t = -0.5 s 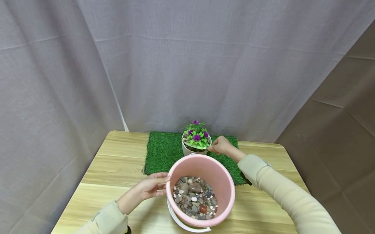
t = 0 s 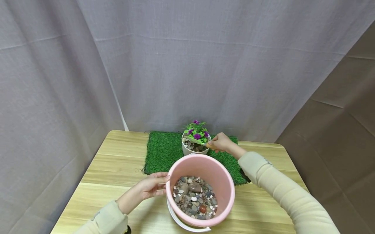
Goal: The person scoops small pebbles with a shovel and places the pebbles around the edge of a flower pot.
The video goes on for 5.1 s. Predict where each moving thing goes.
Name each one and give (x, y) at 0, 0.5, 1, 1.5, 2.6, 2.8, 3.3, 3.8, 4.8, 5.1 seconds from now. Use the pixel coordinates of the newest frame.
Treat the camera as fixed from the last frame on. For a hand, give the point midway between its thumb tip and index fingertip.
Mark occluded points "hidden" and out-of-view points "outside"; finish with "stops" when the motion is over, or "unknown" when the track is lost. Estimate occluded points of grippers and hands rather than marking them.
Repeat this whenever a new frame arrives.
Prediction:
light green shovel with wooden handle: (199, 142) (200, 142) (204, 145) (204, 176) (192, 195) (192, 187) (203, 168) (218, 160) (228, 161) (220, 156)
scoop of small pebbles: hidden hidden hidden hidden hidden (176, 195) (187, 171) (202, 160) (214, 157) (207, 151)
right hand: (215, 143) (216, 143) (222, 146) (223, 167) (210, 185) (212, 178) (225, 164) (239, 159) (247, 161) (239, 158)

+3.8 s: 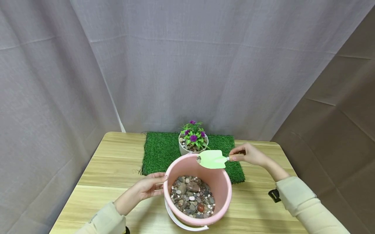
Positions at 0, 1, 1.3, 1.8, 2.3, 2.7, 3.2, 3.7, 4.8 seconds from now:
light green shovel with wooden handle: (214, 159) (225, 160) (217, 155) (209, 147) (209, 145) (212, 145) (227, 152) (235, 158) hidden
scoop of small pebbles: (199, 159) (210, 156) (203, 151) hidden hidden hidden hidden hidden hidden
right hand: (235, 158) (244, 160) (235, 157) (227, 148) (225, 144) (227, 144) (242, 152) (251, 161) unknown

